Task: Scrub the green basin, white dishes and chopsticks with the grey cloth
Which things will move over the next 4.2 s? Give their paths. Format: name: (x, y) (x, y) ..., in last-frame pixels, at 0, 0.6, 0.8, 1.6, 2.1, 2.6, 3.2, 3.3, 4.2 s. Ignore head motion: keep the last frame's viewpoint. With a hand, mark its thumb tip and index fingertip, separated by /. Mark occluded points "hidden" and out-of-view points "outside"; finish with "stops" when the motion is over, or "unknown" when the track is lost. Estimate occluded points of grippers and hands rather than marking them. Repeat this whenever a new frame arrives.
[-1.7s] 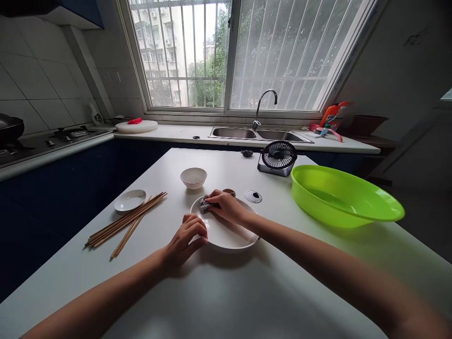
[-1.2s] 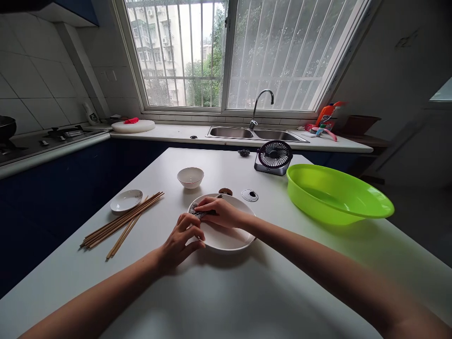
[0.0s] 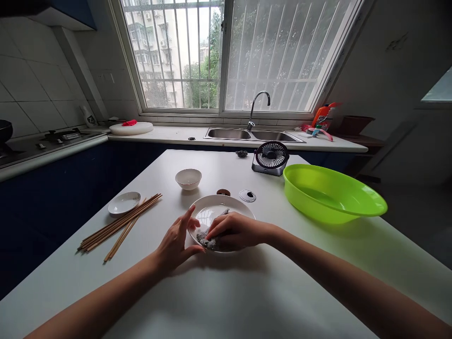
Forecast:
grey cloth: (208, 238) (235, 243) (243, 238) (229, 200) (233, 200) (242, 217) (228, 209) (225, 208) (230, 222)
left hand: (204, 251)/(194, 206) (208, 252)/(201, 242) (208, 251)/(200, 244) (206, 246)/(198, 241) (207, 246)/(200, 241) (208, 246)/(200, 241) (210, 248)/(202, 242) (210, 248)/(201, 242) (214, 245)/(205, 240)
right hand: (216, 244)/(204, 245) (241, 246)/(232, 251) (248, 239)/(241, 247) (229, 203)/(224, 208) (233, 204)/(231, 209) (241, 225)/(238, 228) (226, 213)/(221, 214) (223, 210)/(218, 211) (233, 227)/(224, 223)

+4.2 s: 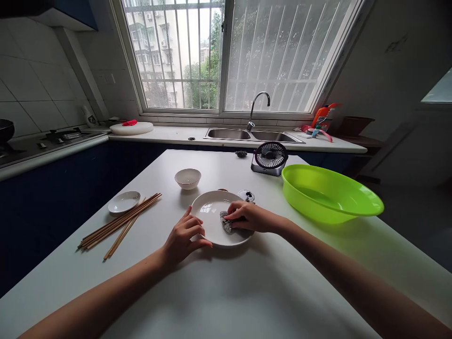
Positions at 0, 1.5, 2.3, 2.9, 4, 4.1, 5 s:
large white plate: (222, 218) (222, 218) (232, 205) (237, 199) (225, 194) stops
grey cloth: (228, 221) (229, 235) (277, 201) (282, 198) (264, 188) (262, 187) (260, 185)
left hand: (211, 243)/(203, 238) (211, 243)/(206, 237) (223, 211)/(216, 213) (227, 184)/(223, 195) (217, 161)/(206, 179) (218, 159)/(208, 178) (218, 179)/(211, 167)
right hand: (230, 225)/(222, 222) (235, 234)/(223, 239) (280, 199)/(269, 193) (283, 193)/(274, 187) (265, 180)/(259, 173) (263, 180)/(257, 172) (253, 182)/(254, 168)

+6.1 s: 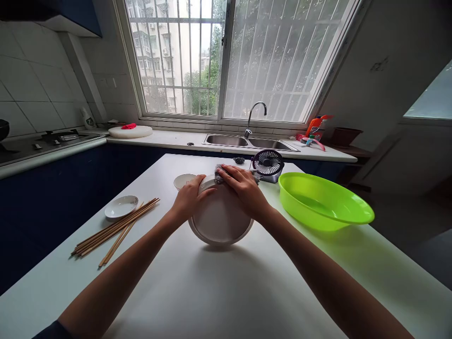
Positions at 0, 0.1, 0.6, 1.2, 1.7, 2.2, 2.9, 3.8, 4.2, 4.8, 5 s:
large white plate: (220, 210) (219, 215) (219, 217) (216, 218) (220, 217) (217, 214) (221, 222) (222, 220) (224, 219) (220, 214) (221, 215)
grey cloth: (222, 174) (224, 177) (235, 185) (239, 194) (235, 186) (243, 203) (243, 205) (239, 207) (241, 213) (239, 219) (238, 218)
left hand: (214, 186)/(210, 181) (214, 187)/(210, 183) (213, 186)/(209, 187) (209, 187)/(205, 188) (209, 187)/(206, 187) (203, 188)/(200, 191) (220, 219)/(205, 190) (210, 251)/(207, 213) (214, 248)/(207, 213) (217, 234)/(203, 208) (219, 233)/(203, 208)
right hand: (226, 184)/(214, 171) (228, 187)/(217, 173) (239, 196)/(231, 180) (242, 205)/(238, 189) (238, 196)/(232, 181) (240, 211)/(243, 196) (243, 212)/(242, 198) (239, 213)/(236, 202) (244, 219)/(239, 208) (243, 239)/(240, 213) (240, 239)/(238, 211)

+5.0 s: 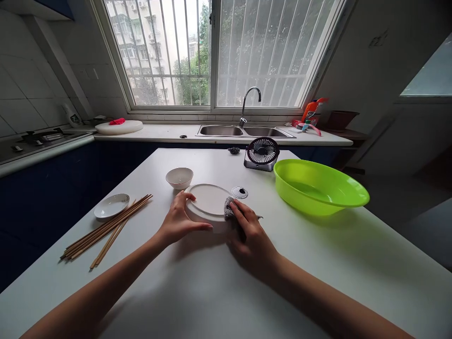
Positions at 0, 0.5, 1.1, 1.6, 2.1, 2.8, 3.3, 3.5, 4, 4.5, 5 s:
grey cloth: (231, 209) (236, 209) (238, 202) (236, 205) (228, 206) (239, 202) (238, 203) (239, 202) (236, 206) (236, 209) (234, 214)
left hand: (211, 226)/(194, 202) (205, 232)/(199, 201) (203, 223)/(197, 200) (207, 221)/(199, 197) (209, 221)/(201, 197) (201, 214)/(200, 191) (194, 210)/(198, 193) (196, 210)/(199, 193) (211, 217)/(209, 199) (200, 223)/(207, 202) (205, 223)/(212, 204)
right hand: (233, 231)/(229, 202) (239, 225)/(230, 202) (238, 220)/(237, 197) (237, 223)/(231, 207) (226, 222)/(214, 212) (238, 216)/(226, 206) (236, 218)/(230, 201) (236, 216)/(231, 199) (232, 221)/(222, 211) (234, 226)/(223, 220) (229, 233)/(219, 224)

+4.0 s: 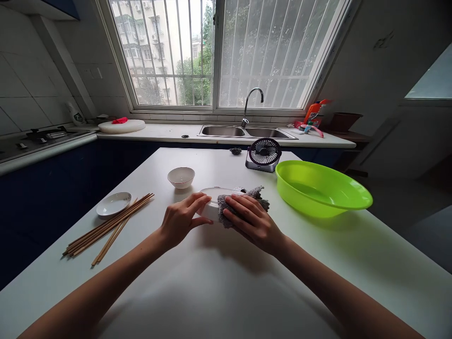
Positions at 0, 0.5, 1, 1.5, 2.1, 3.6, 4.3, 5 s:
large white plate: (221, 205) (222, 208) (222, 209) (223, 209) (222, 211) (223, 218) stops
grey cloth: (238, 206) (238, 209) (236, 215) (237, 218) (230, 220) (208, 202) (225, 219) (235, 200)
left hand: (212, 217)/(210, 198) (201, 222)/(209, 202) (206, 223)/(214, 204) (207, 223)/(215, 206) (203, 227)/(210, 215) (200, 227)/(209, 216) (201, 229)/(208, 218) (201, 231)/(208, 226)
right hand: (233, 221)/(224, 211) (236, 226)/(224, 220) (230, 233)/(221, 224) (231, 237)/(222, 224) (235, 231)/(221, 218) (210, 210)/(197, 205) (236, 227)/(219, 220) (234, 201)/(226, 193)

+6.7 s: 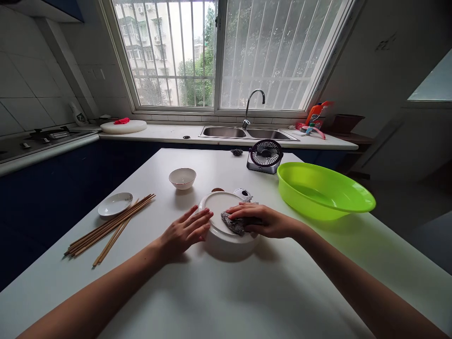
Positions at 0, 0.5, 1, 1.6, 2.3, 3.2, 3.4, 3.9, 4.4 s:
large white plate: (228, 220) (231, 224) (228, 224) (219, 214) (209, 200) (212, 192) (213, 192) (219, 196) (227, 196)
grey cloth: (235, 222) (249, 218) (263, 203) (267, 222) (242, 254) stops
left hand: (205, 235)/(212, 228) (207, 237)/(219, 225) (203, 238)/(216, 224) (192, 228)/(202, 208) (185, 215)/(191, 197) (180, 193)/(187, 186) (182, 192)/(190, 189) (191, 191)/(188, 183) (202, 190)/(196, 187)
right hand: (244, 228)/(227, 220) (256, 220)/(243, 216) (265, 205)/(255, 195) (259, 216)/(256, 216) (232, 238)/(230, 239) (242, 206)/(235, 201) (244, 204)/(238, 200) (250, 205)/(244, 194) (249, 215)/(252, 191)

